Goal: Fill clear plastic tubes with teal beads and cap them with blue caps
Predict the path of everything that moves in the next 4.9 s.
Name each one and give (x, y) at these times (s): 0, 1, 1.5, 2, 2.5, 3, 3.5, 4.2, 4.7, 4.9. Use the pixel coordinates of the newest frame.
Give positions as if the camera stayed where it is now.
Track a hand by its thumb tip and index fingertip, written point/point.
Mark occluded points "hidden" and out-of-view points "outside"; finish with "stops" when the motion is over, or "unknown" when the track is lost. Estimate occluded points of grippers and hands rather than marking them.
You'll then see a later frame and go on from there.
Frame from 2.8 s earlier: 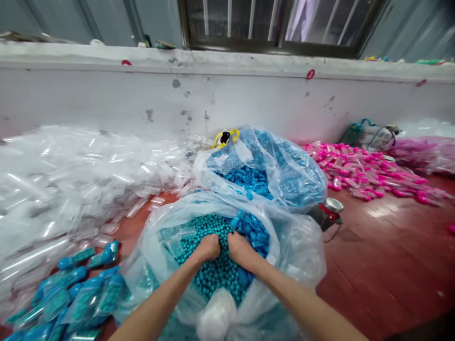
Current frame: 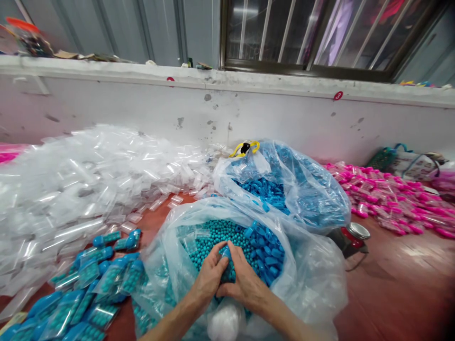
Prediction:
clear plastic tube: (228, 270) (141, 267) (133, 280) stops
blue cap: (225, 252) (152, 262) (140, 267) stops
clear plastic tube: hidden hidden hidden hidden (245, 260) (227, 259) (229, 267) (229, 268) (224, 272) (223, 273)
blue cap: hidden hidden hidden hidden hidden hidden (236, 253) (232, 255) (229, 261) (226, 262)
left hand: (232, 256)/(229, 244) (153, 264)/(157, 253) (209, 236)/(214, 235) (229, 265)/(234, 264) (260, 260)/(253, 264) (236, 252)/(234, 250) (235, 256)/(232, 256) (234, 257)/(234, 250) (231, 261)/(231, 255) (229, 260)/(229, 254)
right hand: (221, 283)/(226, 243) (238, 266)/(234, 253) (251, 233)/(246, 233) (257, 277)/(252, 278) (263, 289)/(254, 286) (260, 285)/(247, 279) (240, 254)/(237, 255) (242, 260)/(233, 259) (240, 265)/(236, 256) (238, 260)/(237, 249)

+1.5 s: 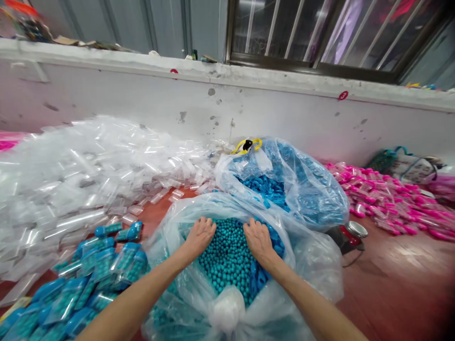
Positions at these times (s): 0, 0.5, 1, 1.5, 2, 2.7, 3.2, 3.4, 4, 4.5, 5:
clear plastic tube: hidden hidden (245, 253) (228, 252) (229, 259) (230, 260) (225, 264) (224, 265) (229, 268) (228, 270) (181, 261)
blue cap: hidden hidden hidden hidden (236, 246) (233, 248) (229, 253) (227, 254) (228, 252) (225, 254) (184, 248)
left hand: (210, 229)/(215, 229) (229, 257)/(234, 257) (260, 254)/(253, 257) (237, 246)/(235, 244) (236, 249)/(233, 249) (235, 250)/(235, 243) (232, 254)/(231, 248) (231, 253)/(230, 247) (236, 254)/(234, 249) (232, 254)/(234, 253) (153, 245)/(160, 235)
right hand: (252, 228)/(246, 227) (256, 270)/(251, 271) (261, 281)/(253, 278) (259, 277)/(246, 272) (241, 248)/(238, 248) (243, 253)/(234, 252) (240, 258)/(237, 249) (239, 253)/(238, 242) (224, 278)/(225, 246) (219, 287)/(224, 246) (214, 258)/(209, 250)

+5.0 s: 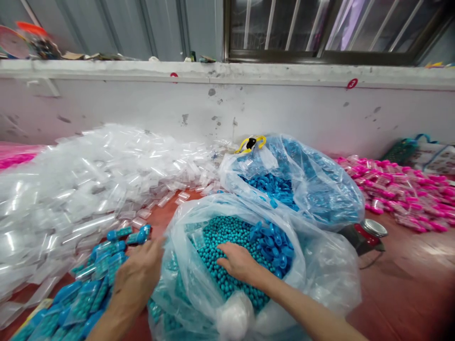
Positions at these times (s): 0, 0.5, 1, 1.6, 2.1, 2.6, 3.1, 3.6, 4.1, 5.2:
clear plastic tube: (188, 265) (143, 256) (143, 256) (143, 256) (143, 256) (143, 256) (143, 256) (143, 256) (143, 256) hidden
blue cap: (191, 252) (151, 247) (151, 247) (151, 247) (151, 247) (151, 247) (151, 247) (151, 247) (151, 247) hidden
clear plastic tube: hidden hidden hidden (238, 251) (236, 258) (236, 257) (234, 261) (231, 265) (232, 263) hidden
blue cap: hidden hidden hidden hidden hidden (240, 243) (237, 250) (234, 255) (236, 250) (145, 229)
left hand: (161, 250)/(167, 240) (214, 237)/(215, 232) (221, 256)/(222, 254) (247, 257)/(244, 255) (240, 254)/(239, 249) (241, 249)/(237, 247) (242, 254)/(237, 241) (239, 257)/(237, 250) (240, 255)/(236, 239) (166, 235)/(168, 226)
right hand: (221, 262)/(217, 253) (258, 303)/(251, 300) (259, 270)/(249, 262) (257, 258)/(249, 253) (252, 246)/(248, 247) (244, 246)/(237, 241) (243, 248)/(237, 253) (246, 263)/(238, 246) (233, 282)/(234, 242) (215, 237)/(209, 240)

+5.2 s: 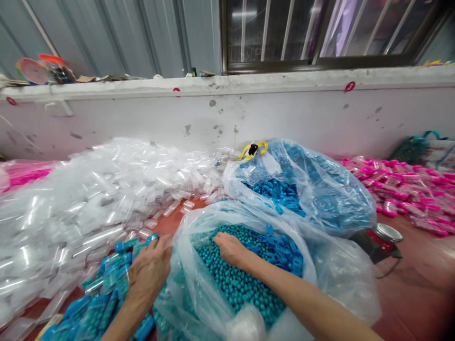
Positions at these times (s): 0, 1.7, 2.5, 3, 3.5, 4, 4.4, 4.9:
clear plastic tube: hidden hidden (241, 285) (256, 270) (252, 268) (246, 272) (244, 274) (231, 274)
left hand: (172, 246)/(174, 236) (180, 253)/(185, 239) (231, 282)/(234, 282) (262, 275)/(264, 274) (257, 267)/(254, 267) (248, 266)/(245, 265) (248, 268)/(246, 267) (235, 266)/(234, 265)
right hand: (221, 246)/(215, 249) (213, 233)/(213, 230) (248, 268)/(249, 279) (271, 272)/(263, 265) (266, 254)/(260, 254) (260, 254)/(259, 254) (259, 247)/(261, 239) (250, 268)/(247, 271)

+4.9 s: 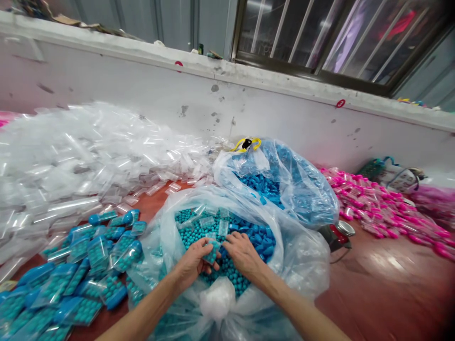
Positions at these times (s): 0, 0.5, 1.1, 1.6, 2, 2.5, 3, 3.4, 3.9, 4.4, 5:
clear plastic tube: (212, 251) (216, 254) (218, 257) (220, 258) (218, 260) (217, 259) (217, 259) (218, 260) (217, 261) (216, 264) (221, 261)
blue cap: hidden (222, 243) (223, 246) (227, 246) (223, 248) (222, 246) (222, 248) (223, 248) (222, 250) (222, 252) (221, 245)
left hand: (217, 244)/(215, 245) (221, 248)/(219, 245) (225, 252)/(223, 238) (226, 253)/(225, 241) (223, 250)/(223, 241) (225, 250)/(223, 239) (224, 249)/(223, 237) (224, 249)/(223, 240) (225, 250)/(223, 244) (224, 251)/(223, 248) (228, 249)/(225, 237)
right hand: (229, 249)/(226, 251) (228, 246)/(221, 241) (229, 247)/(221, 248) (235, 249)/(228, 249) (233, 254)/(224, 253) (231, 258)/(223, 243) (229, 257)/(221, 244) (231, 252)/(220, 244) (230, 258)/(220, 245) (230, 260)/(224, 252) (211, 282)/(220, 237)

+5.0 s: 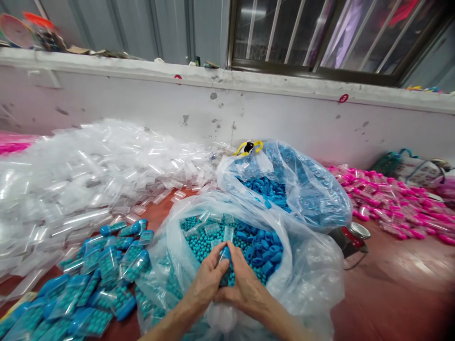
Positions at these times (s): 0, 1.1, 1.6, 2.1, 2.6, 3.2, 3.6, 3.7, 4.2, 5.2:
blue cap: (225, 253) (144, 259) hidden hidden hidden hidden hidden hidden hidden hidden
clear plastic tube: hidden (218, 252) (220, 248) (226, 249) (220, 256) (220, 256) (221, 253) (219, 256) (188, 228) hidden
left hand: (232, 257)/(230, 244) (140, 246)/(144, 234) (222, 244)/(218, 245) (230, 237)/(228, 239) (225, 235)/(226, 236) (233, 230)/(229, 233) (232, 232)/(232, 226) (231, 234)/(232, 228) (207, 210)/(208, 208) (218, 216)/(224, 211)
right hand: (217, 291)/(225, 244) (240, 257)/(235, 261) (224, 258)/(226, 249) (225, 244)/(222, 244) (220, 248)/(216, 251) (220, 247)/(216, 247) (222, 249)/(214, 254) (219, 255)/(215, 262) (227, 262)/(228, 268) (226, 229)/(225, 230)

